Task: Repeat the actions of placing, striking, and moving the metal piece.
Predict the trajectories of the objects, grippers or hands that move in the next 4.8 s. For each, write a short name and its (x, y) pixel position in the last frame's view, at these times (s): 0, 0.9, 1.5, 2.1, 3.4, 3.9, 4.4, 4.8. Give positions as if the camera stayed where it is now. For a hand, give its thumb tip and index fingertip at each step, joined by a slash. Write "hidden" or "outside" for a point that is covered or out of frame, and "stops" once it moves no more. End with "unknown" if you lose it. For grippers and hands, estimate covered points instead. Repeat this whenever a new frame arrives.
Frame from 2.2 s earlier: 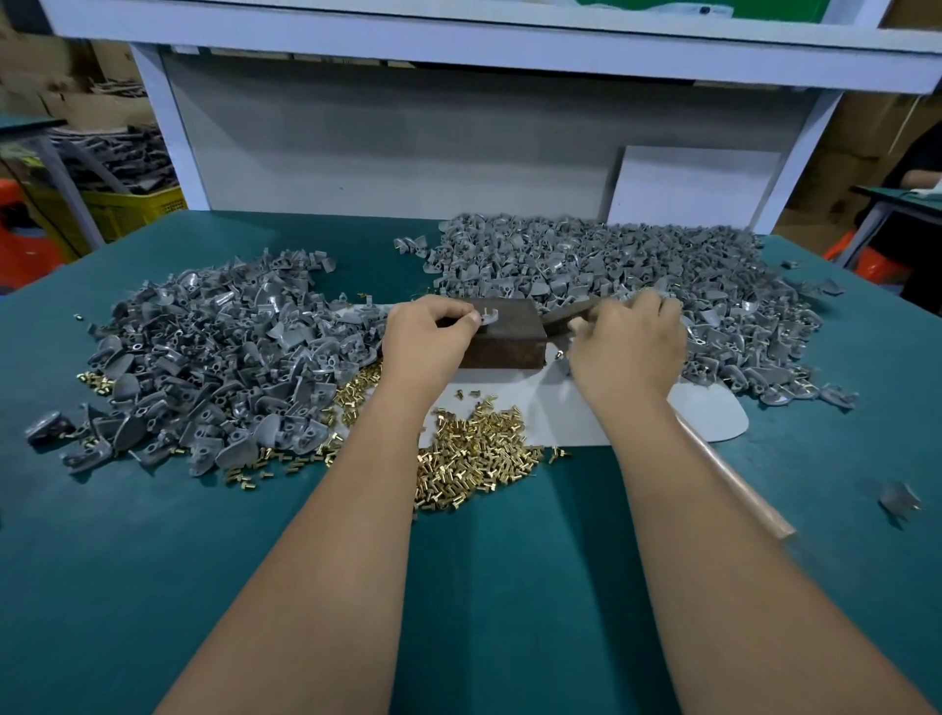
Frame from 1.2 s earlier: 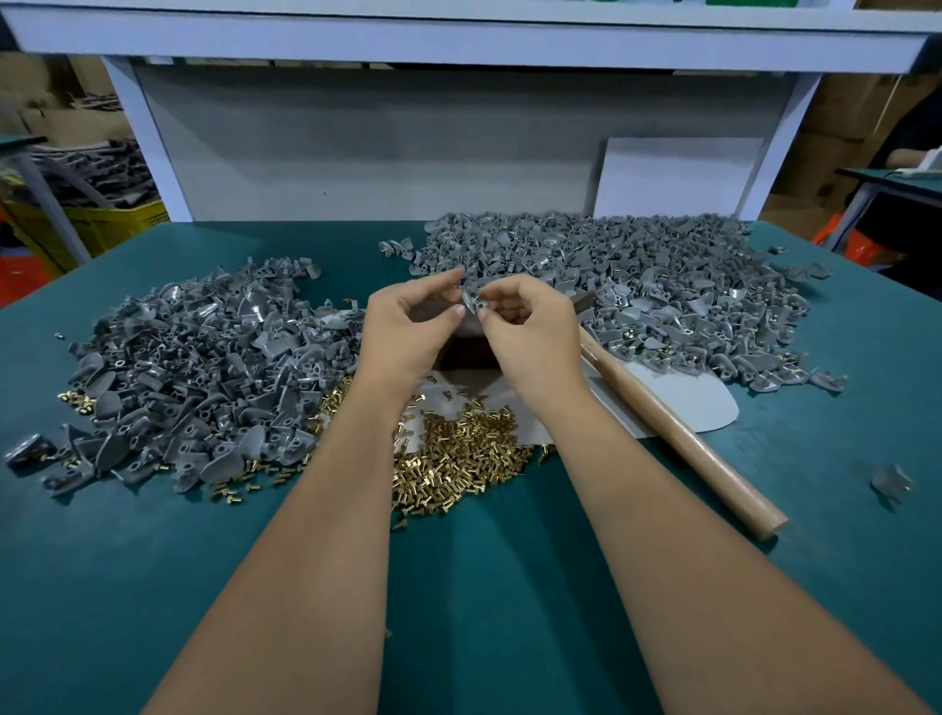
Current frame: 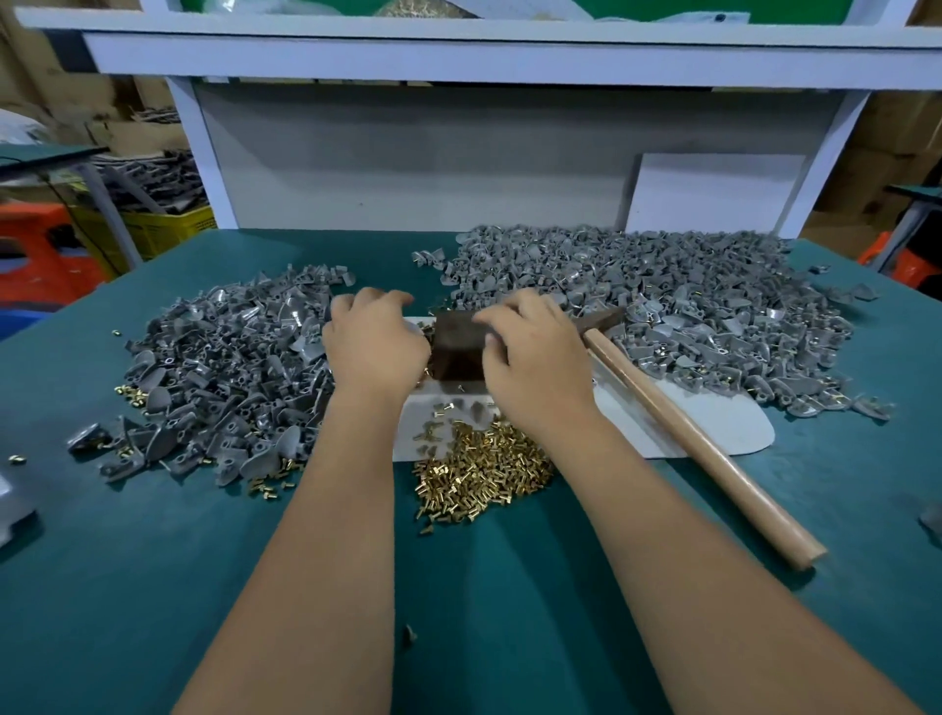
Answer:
small grey bracket piece: hidden (413, 310) hidden hidden (505, 325) stops
left hand: (392, 333)/(402, 292) (412, 307)/(417, 290) (448, 310)/(437, 297) (453, 325)/(451, 309) (474, 339)/(501, 310) (489, 337)/(507, 306) (499, 331)/(506, 322) (500, 332)/(505, 329)
right hand: (493, 334)/(479, 317) (424, 426)/(427, 421) (438, 418)/(426, 419) (456, 350)/(451, 353) (526, 322)/(515, 301) (518, 326)/(511, 302) (517, 326)/(510, 302) (513, 325)/(501, 306)

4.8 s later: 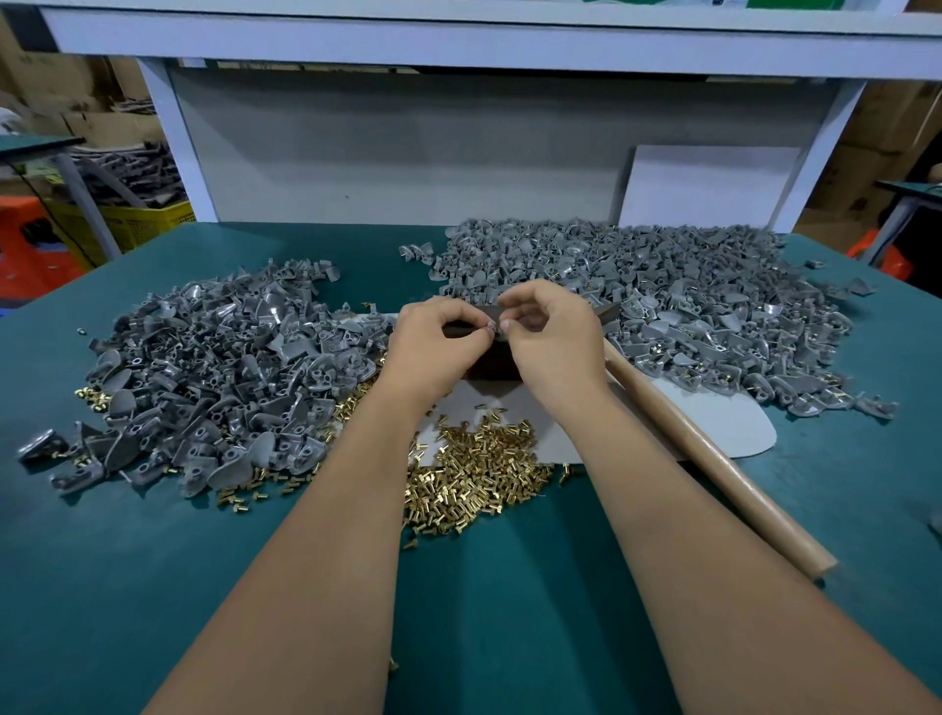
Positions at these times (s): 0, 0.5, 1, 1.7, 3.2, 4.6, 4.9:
right hand: (504, 322)/(492, 302) (501, 323)/(496, 305) (507, 316)/(489, 305) (516, 314)/(489, 292) (520, 298)/(501, 312) (506, 306)/(496, 324) (510, 302)/(498, 320)

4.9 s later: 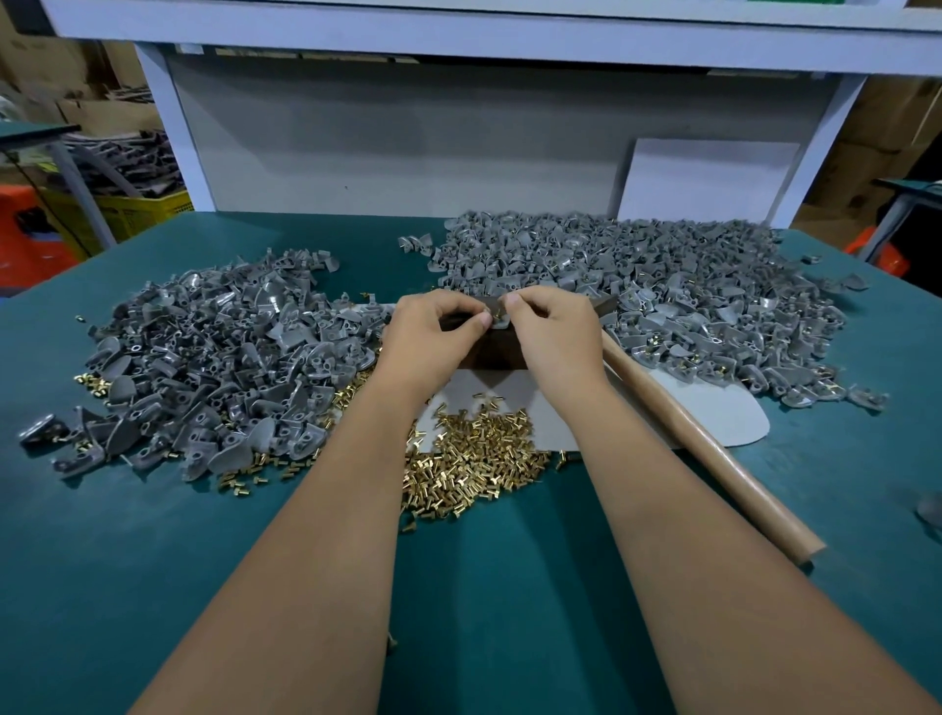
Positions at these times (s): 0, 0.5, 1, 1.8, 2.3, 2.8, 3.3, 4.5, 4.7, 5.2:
wooden-handled hammer: (676, 420) (676, 420) (676, 420) (676, 420) (687, 390) (675, 313) (669, 295) (656, 336) (671, 287) (671, 324)
right hand: (509, 292)/(496, 310) (496, 303)/(493, 313) (497, 303)/(491, 314) (536, 297)/(527, 283) (610, 335)/(628, 330) (569, 265)/(545, 194) (555, 242)/(526, 177) (550, 304)/(493, 238) (560, 244)/(512, 167) (552, 287)/(501, 232)

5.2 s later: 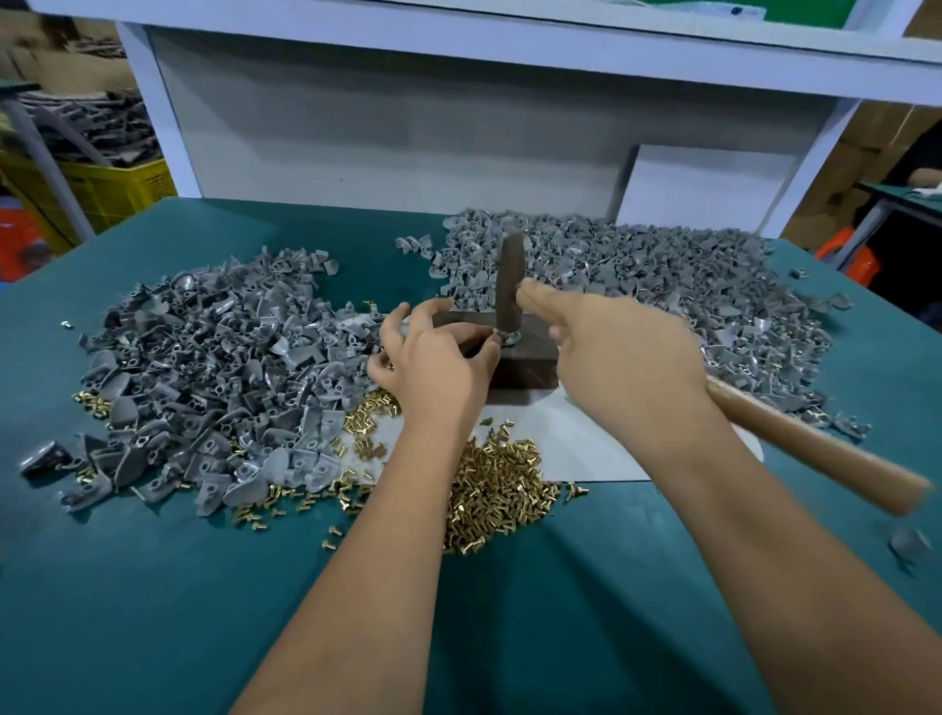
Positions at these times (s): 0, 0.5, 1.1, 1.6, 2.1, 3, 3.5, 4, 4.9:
wooden-handled hammer: (692, 382) (691, 389) (708, 450) (708, 450) (712, 446) (681, 371) (685, 392) (669, 394) (706, 447)
right hand: (568, 322)/(519, 266) (636, 331)/(631, 291) (501, 314)/(503, 331) (507, 319)/(508, 335) (648, 358)/(674, 378) (562, 295)/(545, 236) (572, 315)/(534, 251) (566, 322)/(545, 264) (647, 362)/(647, 375)

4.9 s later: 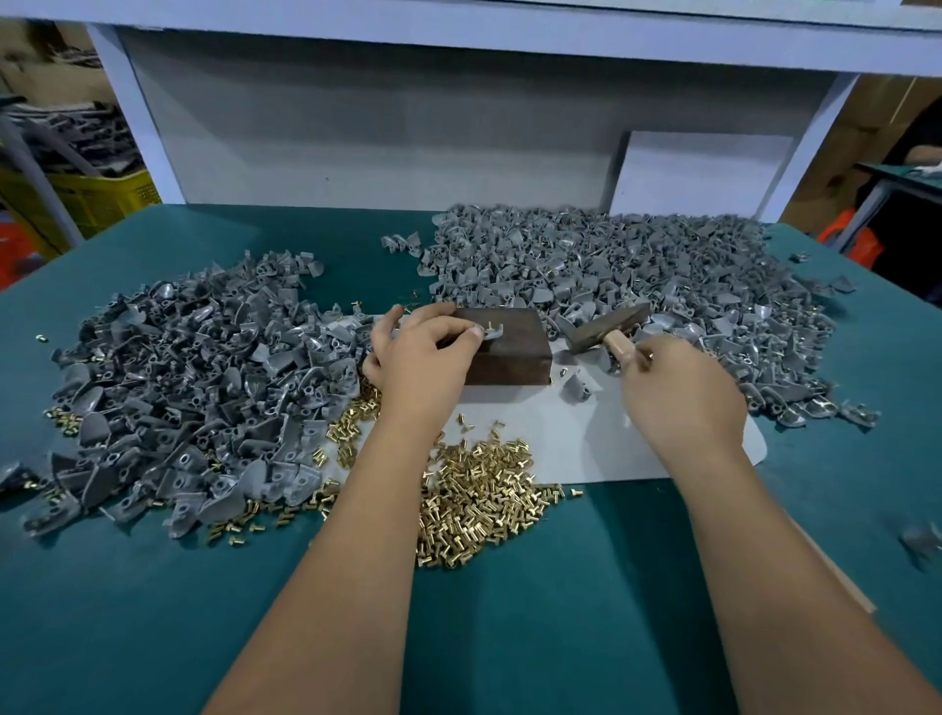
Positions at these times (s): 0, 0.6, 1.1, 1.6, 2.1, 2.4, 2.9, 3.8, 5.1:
small grey bracket piece: hidden hidden hidden hidden hidden hidden (467, 320) (471, 332) (488, 336)
left hand: (478, 321)/(487, 331) (483, 326)/(490, 327) (419, 338)/(443, 285) (355, 371)/(369, 343) (357, 366)/(378, 335) (353, 349)/(373, 323) (451, 332)/(473, 307) (472, 336)/(478, 307) (487, 338)/(485, 314)
right hand: (642, 355)/(643, 369) (488, 335)/(496, 320) (501, 336)/(502, 280) (408, 423)/(417, 416) (431, 407)/(417, 410) (456, 361)/(453, 362) (523, 327)/(510, 314) (517, 331)/(507, 327) (493, 324)/(488, 330)

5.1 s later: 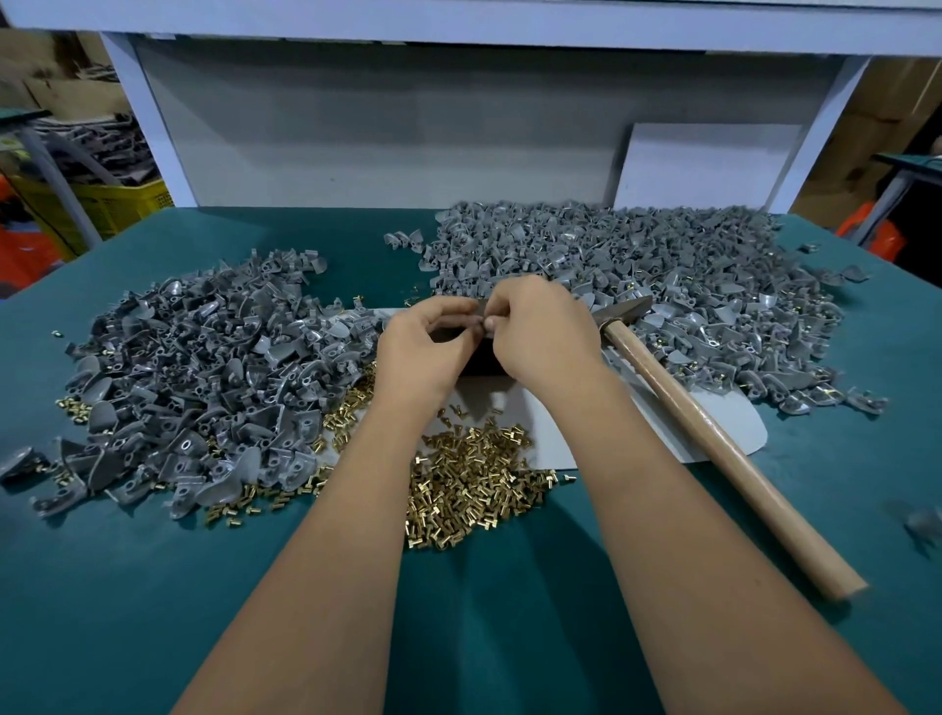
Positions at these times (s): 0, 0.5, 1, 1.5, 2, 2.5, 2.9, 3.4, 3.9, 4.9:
wooden-handled hammer: (708, 435) (708, 435) (708, 435) (708, 435) (708, 435) (708, 435) (708, 430) (690, 378) (698, 308) (688, 319)
right hand: (489, 312)/(484, 318) (498, 306)/(487, 317) (484, 311)/(484, 323) (511, 283)/(489, 313) (487, 315)/(483, 320) (489, 312)/(484, 320) (645, 300)/(654, 309) (590, 284)/(615, 288) (558, 264)/(515, 223) (551, 248)/(510, 189)

